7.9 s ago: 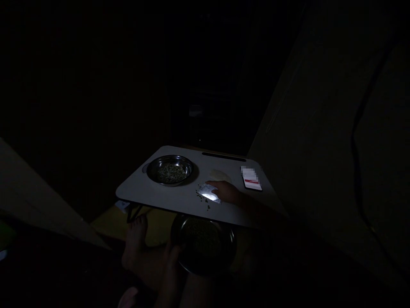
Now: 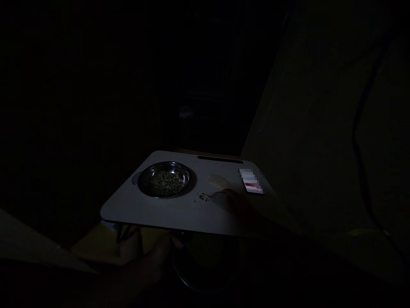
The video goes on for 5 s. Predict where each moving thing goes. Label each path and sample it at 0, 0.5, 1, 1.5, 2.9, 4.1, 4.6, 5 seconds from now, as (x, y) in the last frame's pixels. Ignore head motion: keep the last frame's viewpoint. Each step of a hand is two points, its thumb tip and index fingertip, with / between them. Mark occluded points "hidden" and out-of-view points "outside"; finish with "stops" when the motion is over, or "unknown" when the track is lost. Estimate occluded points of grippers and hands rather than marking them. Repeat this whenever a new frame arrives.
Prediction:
small shiny plastic scraper: (218, 199) (216, 199) (212, 197) (212, 195) (213, 205) (202, 209) (214, 195) (210, 200)
left hand: (183, 244)/(182, 244) (182, 241)/(178, 241) (179, 240)/(178, 242) (182, 240)/(174, 241) (181, 240)/(181, 242) (180, 242)/(179, 244) (181, 242)/(180, 242) (180, 240)/(175, 243)
right hand: (228, 200)/(220, 192) (224, 198)/(218, 191) (223, 198)/(213, 191) (221, 198)/(212, 190) (222, 203)/(214, 198) (204, 206)/(197, 196) (225, 197)/(217, 192) (220, 202)/(210, 195)

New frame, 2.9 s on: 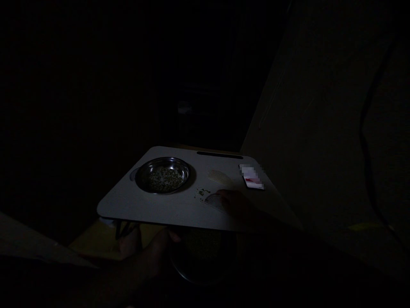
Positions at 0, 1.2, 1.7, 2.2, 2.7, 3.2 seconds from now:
small shiny plastic scraper: (213, 200) (202, 205) (214, 190) (210, 195) (207, 197) (205, 206)
right hand: (222, 198)/(214, 194) (205, 201)/(197, 192) (226, 192)/(218, 187) (221, 197)/(210, 190) (217, 200)/(205, 191) (215, 208)/(203, 201)

